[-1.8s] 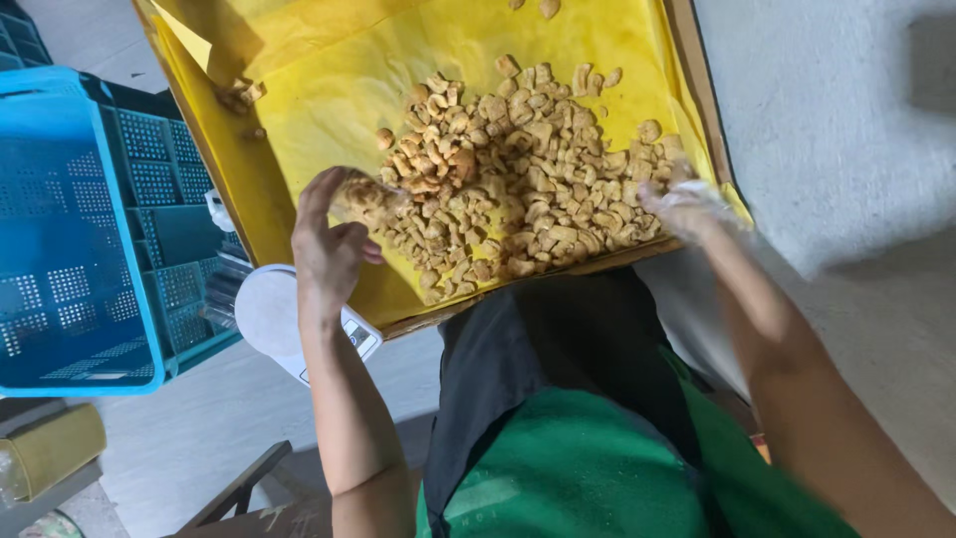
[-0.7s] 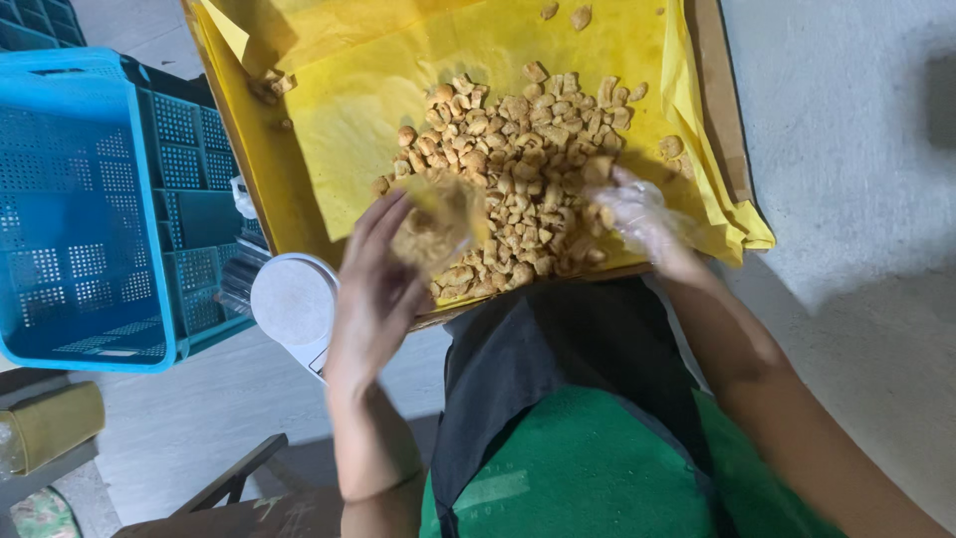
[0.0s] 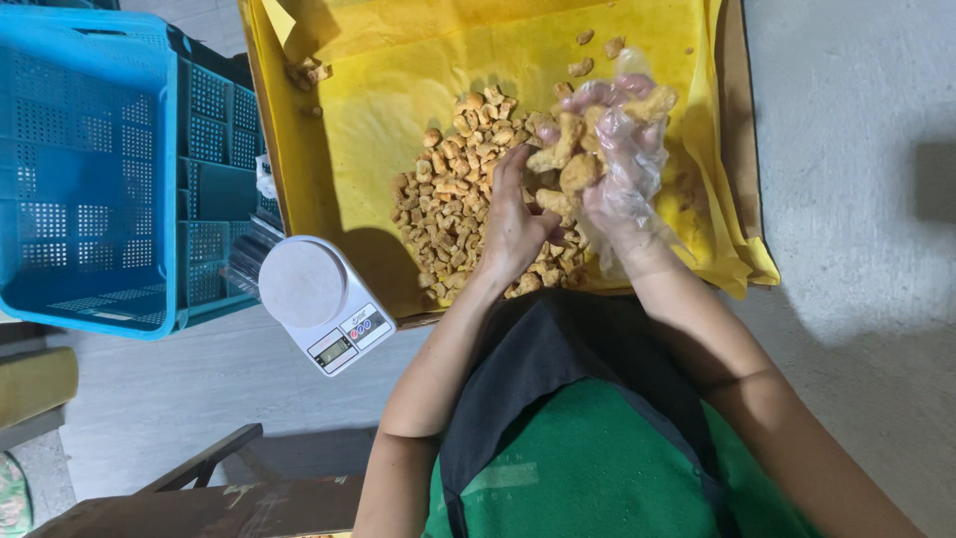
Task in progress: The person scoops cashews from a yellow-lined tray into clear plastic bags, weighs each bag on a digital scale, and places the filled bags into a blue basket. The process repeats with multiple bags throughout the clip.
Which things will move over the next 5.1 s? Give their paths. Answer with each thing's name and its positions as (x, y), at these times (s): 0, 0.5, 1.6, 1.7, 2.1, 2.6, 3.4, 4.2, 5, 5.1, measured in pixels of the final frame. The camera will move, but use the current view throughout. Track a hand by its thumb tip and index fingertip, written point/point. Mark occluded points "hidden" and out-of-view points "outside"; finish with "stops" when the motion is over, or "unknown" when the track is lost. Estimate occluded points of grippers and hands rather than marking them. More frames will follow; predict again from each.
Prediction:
clear and silver plastic pouch: (548, 187) (545, 174) (457, 154) (451, 159) (449, 146) (481, 148) (478, 175) (436, 197) (398, 178) (398, 182)
handful of cashews: (583, 146) (558, 161) hidden hidden hidden hidden hidden hidden hidden hidden
left hand: (549, 218)/(524, 150) (548, 208)/(527, 145) (458, 172)/(453, 123) (447, 179)/(448, 119) (431, 190)/(430, 125) (473, 183)/(480, 109) (470, 208)/(464, 153) (422, 231)/(427, 169) (385, 218)/(376, 160) (386, 226)/(377, 162)
right hand: (606, 127)/(618, 95) (635, 129)/(627, 101) (663, 101)/(662, 72) (666, 94)/(667, 74) (631, 108)/(633, 97) (620, 114)/(607, 91) (661, 197)/(686, 156) (624, 156)/(612, 147) (551, 103)/(559, 108) (570, 127)/(575, 127)

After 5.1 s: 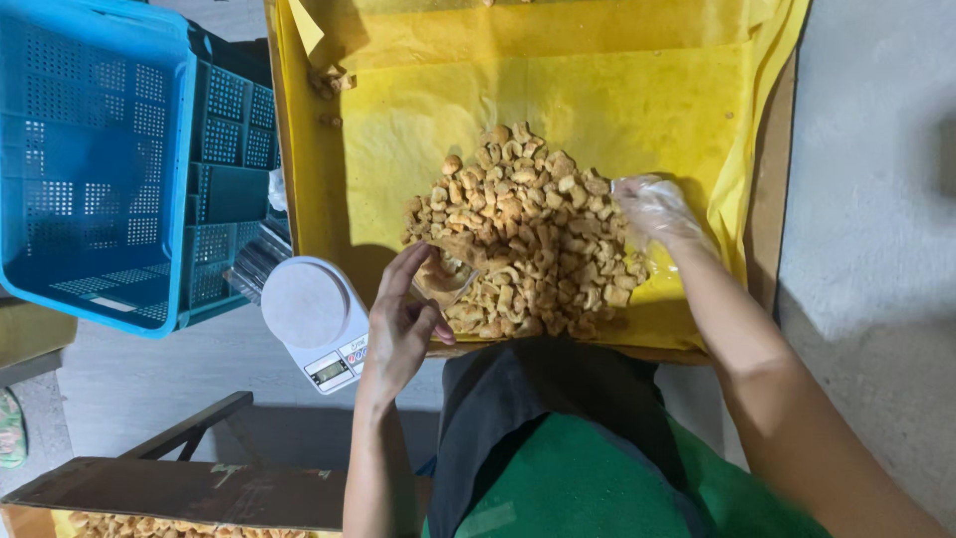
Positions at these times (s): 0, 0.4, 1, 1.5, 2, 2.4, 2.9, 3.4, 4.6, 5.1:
clear and silver plastic pouch: (445, 271) (479, 312) (476, 334) (469, 329) (406, 324) (312, 363) (212, 417) (208, 421) (267, 359) (368, 343)
left hand: (429, 314)/(427, 249) (464, 343)/(468, 278) (470, 352)/(476, 297) (453, 352)/(457, 301) (394, 340)/(387, 288) (284, 401)/(267, 351) (173, 447)/(152, 414) (167, 436)/(144, 425) (159, 315)/(161, 312) (321, 325)/(299, 315)
right hand: (619, 196)/(623, 193) (598, 193)/(596, 184) (527, 310)/(519, 295) (607, 340)/(600, 302) (605, 288)/(576, 273) (563, 293)/(554, 275) (500, 313)/(493, 301) (475, 348)/(469, 327) (407, 349)/(380, 325) (473, 367)/(442, 338)

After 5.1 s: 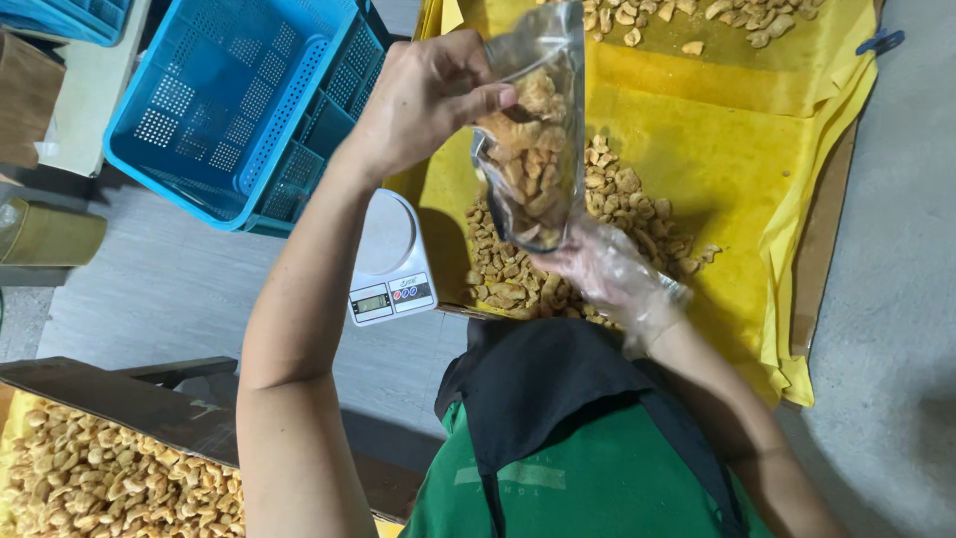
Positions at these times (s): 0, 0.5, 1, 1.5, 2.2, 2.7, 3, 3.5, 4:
clear and silver plastic pouch: (530, 138) (558, 273) (558, 268) (553, 274) (332, 199) (280, 144) (339, 128) (317, 161) (317, 161)
left hand: (505, 100)/(483, 95) (556, 209)/(542, 208) (567, 184)/(568, 178) (528, 219)/(502, 206) (314, 181)/(346, 147) (288, 102)/(271, 67) (359, 108)/(360, 89) (349, 133)/(342, 110) (342, 227)/(336, 225)
right hand: (581, 230)/(553, 206) (581, 201)/(570, 187) (617, 187)/(599, 175) (599, 211)/(589, 197) (433, 151)/(412, 153) (471, 162)/(456, 160) (473, 186)/(492, 182) (466, 184)/(486, 183) (426, 182)/(439, 173)

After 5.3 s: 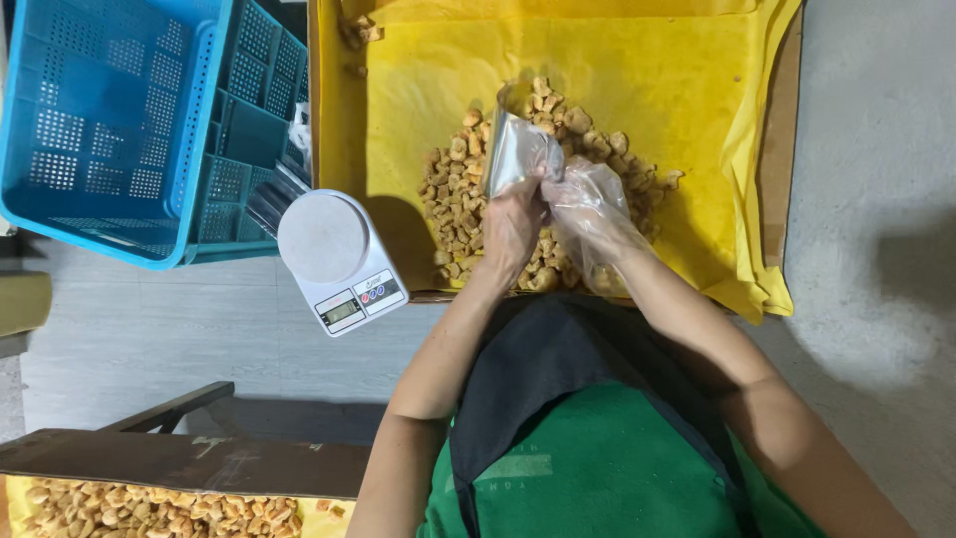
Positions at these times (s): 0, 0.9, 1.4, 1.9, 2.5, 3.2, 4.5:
clear and silver plastic pouch: (518, 152) (516, 146) (533, 173) (507, 185) (531, 172) (511, 158) (472, 138)
left hand: (541, 198)/(537, 172) (490, 186)/(477, 127) (441, 173)/(436, 169) (449, 151)/(444, 147) (464, 164)/(456, 170) (471, 151)/(468, 144) (446, 158)/(481, 116)
right hand: (545, 181)/(540, 185) (517, 158)/(524, 150) (607, 188)/(628, 172) (569, 251)/(557, 225) (586, 186)/(586, 182) (550, 182)/(544, 172) (551, 154)/(546, 109)

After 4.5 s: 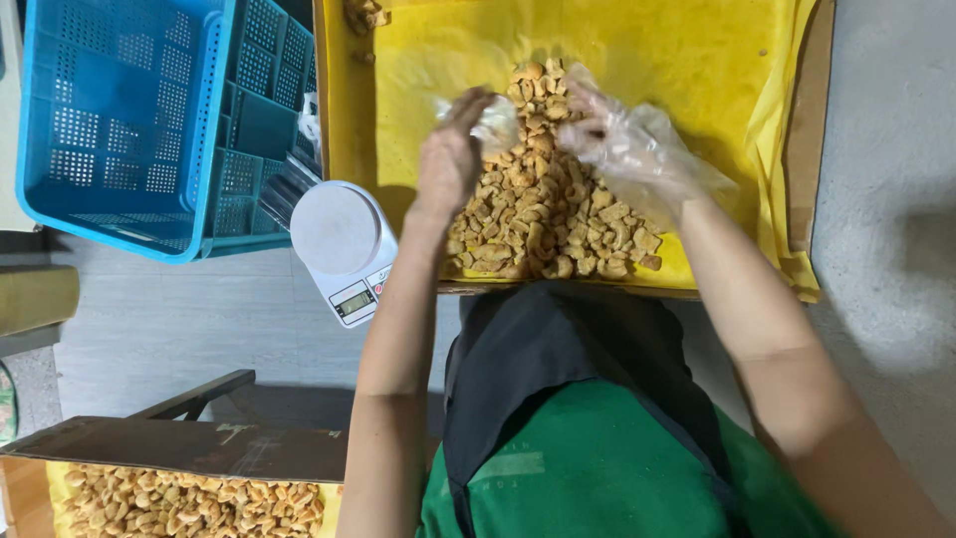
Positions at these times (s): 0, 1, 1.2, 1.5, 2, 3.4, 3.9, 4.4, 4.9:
clear and silver plastic pouch: (484, 123) (439, 177) (447, 177) (498, 166) (591, 141) (478, 176) (484, 182) (516, 176) (575, 156)
left hand: (457, 145)/(493, 100) (416, 204)/(427, 156) (422, 197)/(439, 147) (476, 189)/(487, 138) (605, 175)/(570, 110) (461, 202)/(457, 147) (472, 205)/(467, 146) (502, 208)/(504, 141) (576, 180)/(558, 114)
right hand: (567, 138)/(561, 90) (548, 245)/(535, 210) (556, 247)/(550, 201) (570, 174)/(571, 138) (698, 77)/(691, 43) (572, 215)/(576, 170) (583, 223)/(568, 185) (582, 199)/(580, 178) (669, 87)/(629, 76)

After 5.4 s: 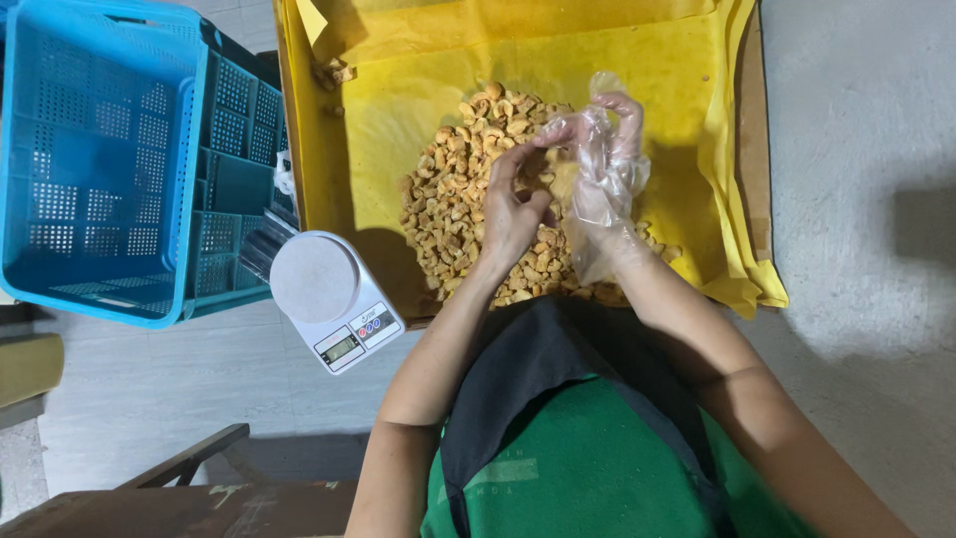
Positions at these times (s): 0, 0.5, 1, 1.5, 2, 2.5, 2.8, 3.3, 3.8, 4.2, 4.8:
clear and silver plastic pouch: (544, 176) (514, 197) (459, 210) (474, 190) (525, 197) (537, 188) (525, 191) (503, 188) (480, 179) (465, 192) (338, 247)
left hand: (545, 195)/(535, 142) (514, 204)/(508, 162) (455, 236)/(447, 179) (457, 224)/(453, 162) (529, 216)/(519, 166) (543, 222)/(523, 165) (530, 207)/(514, 161) (500, 205)/(490, 158) (469, 205)/(464, 156) (449, 213)/(448, 162) (307, 283)/(286, 233)
right hand: (581, 119)/(596, 96) (630, 141)/(631, 110) (566, 124)/(585, 84) (525, 205)/(521, 204) (604, 162)/(607, 133) (596, 152)/(618, 124) (569, 165)/(586, 133) (531, 175)/(554, 132) (575, 144)/(587, 116) (598, 159)/(610, 131) (561, 165)/(569, 144)

